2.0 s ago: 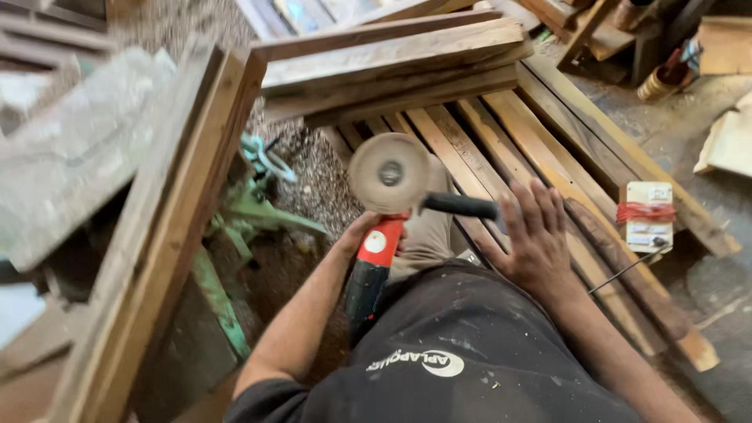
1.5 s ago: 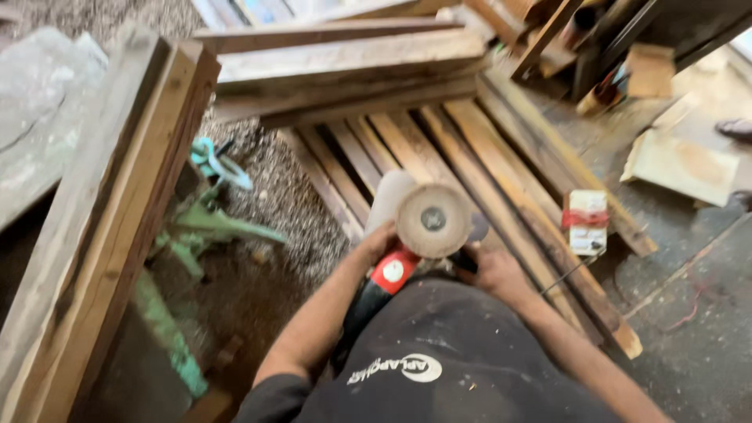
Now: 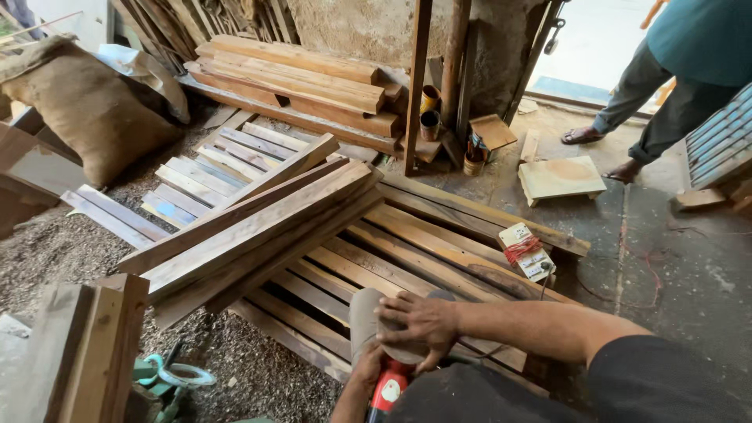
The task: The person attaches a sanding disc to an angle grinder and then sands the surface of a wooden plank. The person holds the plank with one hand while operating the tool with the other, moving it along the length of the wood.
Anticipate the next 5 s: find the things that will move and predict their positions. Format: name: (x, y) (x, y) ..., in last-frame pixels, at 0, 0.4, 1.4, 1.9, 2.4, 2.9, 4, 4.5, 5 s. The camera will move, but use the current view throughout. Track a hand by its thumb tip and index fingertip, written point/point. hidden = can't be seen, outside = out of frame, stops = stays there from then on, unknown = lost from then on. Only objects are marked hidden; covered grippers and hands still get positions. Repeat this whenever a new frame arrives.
red and black angle grinder: (390, 389) (412, 412) outside (405, 389) (373, 393) (380, 399) (387, 418) (396, 397) (393, 406)
worn tan sanding disc: (402, 337) (407, 348) (412, 367) (384, 326) (386, 323) (387, 328) (388, 341) (397, 325) (379, 338)
round metal lock nut: hidden hidden hidden hidden (386, 323) (394, 326) (382, 341) stops
left hand: (392, 339)/(401, 335) (407, 357)/(416, 350) (418, 390)/(417, 377) (390, 339)/(394, 333) (371, 339)/(379, 335) (376, 341)/(382, 337) (374, 359)/(383, 358) (381, 342)/(391, 338) (378, 351)/(387, 346)
right hand: (420, 369)/(377, 334) (400, 384)/(389, 323) (442, 409)/(387, 387) (398, 364)/(366, 306) (389, 306)/(375, 267) (411, 369)/(388, 307) (375, 351)/(380, 332) (386, 340)/(369, 324) (385, 348)/(365, 326)

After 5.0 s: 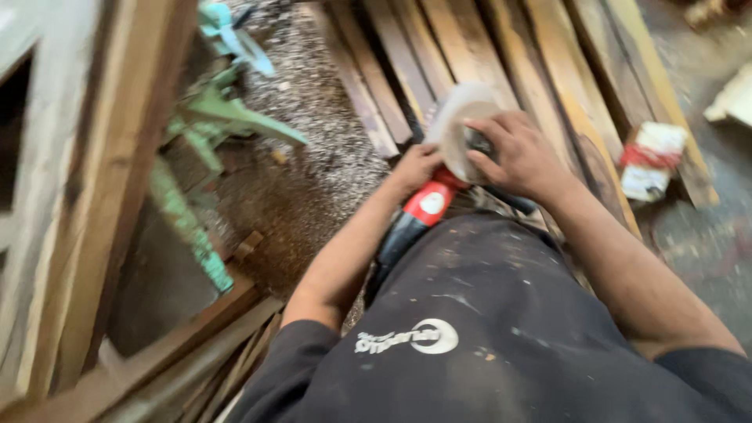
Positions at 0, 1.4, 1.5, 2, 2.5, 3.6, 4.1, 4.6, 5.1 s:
red and black angle grinder: (431, 202) (393, 217) (388, 218) (396, 223) (388, 210) (419, 206) (442, 203) (441, 208) (428, 211)
worn tan sanding disc: (474, 142) (569, 122) (536, 145) (504, 116) stops
dark gray sanding disc: (533, 152) (533, 152) (529, 154) (515, 161) (516, 176) (625, 149) (515, 152) (507, 163) (483, 162)
round metal lock nut: (478, 142) hidden hidden hidden hidden (618, 222) (607, 206) (594, 187) (549, 165)
left hand: (451, 151)/(461, 152) (417, 185)/(423, 171) (411, 197)/(418, 186) (396, 217)/(401, 215) (389, 199)/(396, 204) (450, 162)/(461, 156) (473, 167)/(483, 165) (475, 169)/(484, 170) (453, 171)/(462, 166)
right hand: (475, 156)/(472, 120) (574, 143)/(577, 144) (538, 161)/(539, 160) (496, 161)/(526, 155) (519, 171)/(533, 173) (641, 185)/(643, 180) (552, 162)/(555, 138) (589, 187)/(588, 158) (518, 166)/(520, 160)

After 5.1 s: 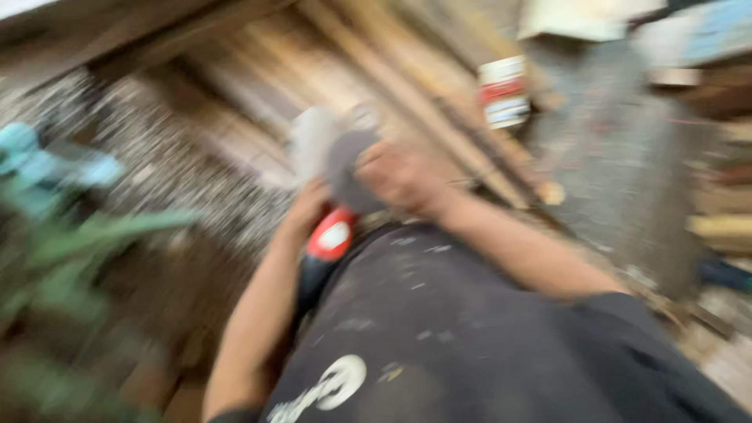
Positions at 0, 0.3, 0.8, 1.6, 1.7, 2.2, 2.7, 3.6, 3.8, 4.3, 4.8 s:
red and black angle grinder: (333, 235) (326, 232) (346, 229) (346, 229) (346, 228) (351, 225) (347, 225) (334, 233) (333, 234) (340, 232) (346, 230)
dark gray sanding disc: (356, 170) (349, 169) (375, 164) (375, 164) (373, 163) (382, 162) (367, 165) (415, 198) (406, 170) (358, 162) (361, 161)
round metal lock nut: (393, 165) (359, 168) (368, 166) (374, 170) (372, 169) (380, 163) (385, 162) (421, 205) (410, 177) (366, 165) (369, 163)
left hand: (335, 190)/(342, 181) (329, 189)/(339, 178) (348, 183)/(359, 174) (353, 181)/(362, 176) (352, 179)/(361, 175) (359, 174)/(366, 170) (355, 173)/(364, 173) (342, 179)/(351, 177) (345, 180)/(354, 180) (347, 180)/(355, 180) (351, 179)/(360, 177)
right hand: (368, 180)/(365, 175) (373, 190)/(361, 179) (382, 211)/(367, 180) (389, 172)/(361, 160) (390, 166)/(362, 157) (388, 178)/(393, 151) (344, 143)/(346, 130) (412, 189)/(415, 160) (403, 159)/(411, 129) (357, 155)/(363, 115) (358, 153)/(361, 112)

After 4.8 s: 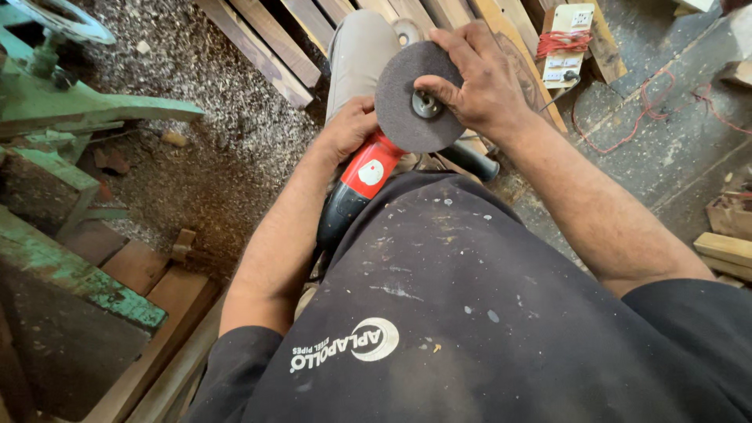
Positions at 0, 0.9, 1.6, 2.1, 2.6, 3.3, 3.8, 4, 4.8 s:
red and black angle grinder: (371, 170) (374, 169) (382, 163) (385, 163) (380, 165) (372, 166) (378, 171) (378, 171) (387, 178)
dark gray sanding disc: (424, 98) (428, 100) (438, 101) (441, 104) (438, 118) (431, 109) (437, 112) (437, 113) (450, 128)
round metal lock nut: (427, 102) (430, 104) (441, 103) (445, 106) (440, 108) (433, 110) (439, 114) (441, 116) (453, 132)
left hand: (392, 114)/(402, 114) (396, 109)/(407, 108) (405, 107)/(396, 111) (407, 112)/(396, 111) (405, 116)/(395, 116) (399, 115)/(383, 116) (405, 122)/(391, 121) (406, 123)/(389, 120) (419, 130)/(399, 123)
right hand: (417, 86)/(436, 33) (433, 105)/(432, 25) (443, 105)/(457, 35) (440, 104)/(460, 48) (448, 105)/(413, 80) (441, 113)/(442, 86) (463, 124)/(439, 108) (450, 129)/(438, 107) (460, 132)/(459, 88)

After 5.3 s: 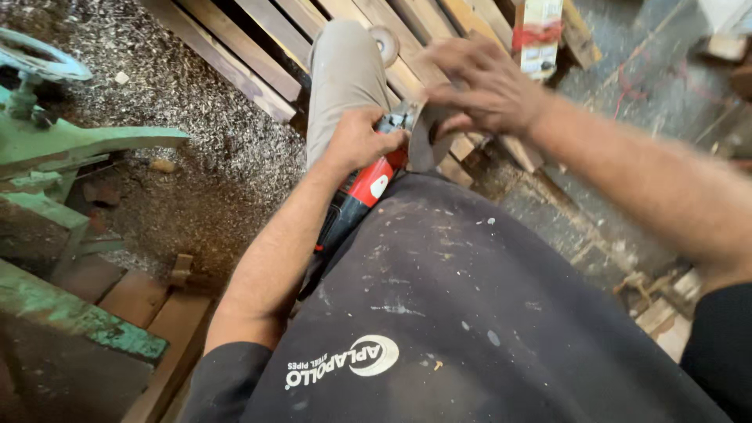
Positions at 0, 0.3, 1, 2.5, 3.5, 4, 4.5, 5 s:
red and black angle grinder: (374, 183) (376, 182) (371, 181) (362, 180) (369, 184) (359, 192) (355, 191) (354, 185)
dark gray sanding disc: (431, 132) (433, 123) (428, 123) (419, 122) (427, 121) (424, 134) (428, 138) (426, 129)
left hand: (401, 135)/(384, 131) (402, 133)/(385, 128) (398, 132)/(382, 128) (389, 128)/(377, 123) (390, 128)/(384, 120) (382, 140)/(381, 127) (383, 139)/(386, 127) (386, 135)/(386, 122)
right hand: (442, 132)/(437, 76) (432, 125)/(441, 82) (431, 124)/(425, 82) (433, 121)/(438, 119) (436, 129)/(436, 151) (436, 150)/(442, 104) (414, 138)/(418, 110) (422, 128)/(421, 87)

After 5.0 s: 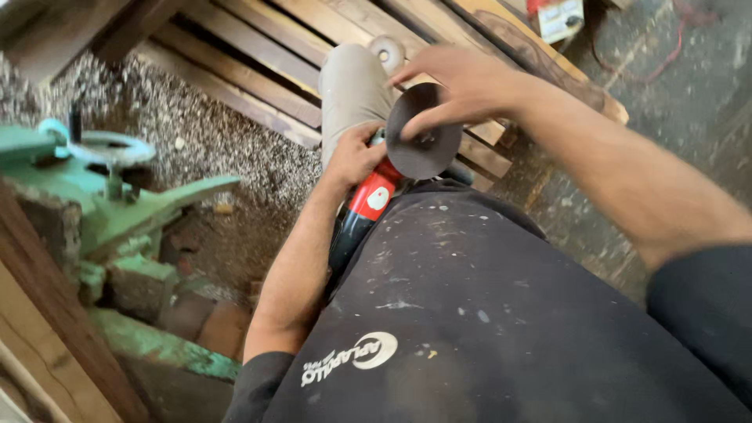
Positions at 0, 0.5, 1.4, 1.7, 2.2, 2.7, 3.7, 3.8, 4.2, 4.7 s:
red and black angle grinder: (374, 196) (369, 210) (373, 216) (371, 218) (362, 224) (370, 233) (368, 227) (368, 228) (361, 208) (316, 135)
dark gray sanding disc: (423, 132) (424, 152) (428, 155) (425, 163) (395, 164) (396, 176) (383, 159) (384, 160) (370, 143) (274, 15)
round metal lock nut: (424, 136) (427, 154) (431, 159) hidden hidden hidden hidden hidden hidden (273, 16)
left hand: (392, 143)/(393, 129) (390, 156)/(389, 141) (396, 164)/(396, 147) (392, 168)/(392, 156) (377, 172)/(376, 155) (380, 181)/(380, 162) (374, 170)/(374, 152) (374, 169)/(373, 152) (366, 155)/(369, 138) (263, 62)/(273, 28)
right hand: (418, 132)/(410, 92) (443, 132)/(432, 157) (453, 141)/(455, 114) (454, 202)/(405, 209) (384, 217)/(376, 161) (423, 210)/(376, 216) (404, 208)/(363, 202) (398, 207)/(358, 192) (376, 198)/(339, 158) (400, 136)/(382, 132)

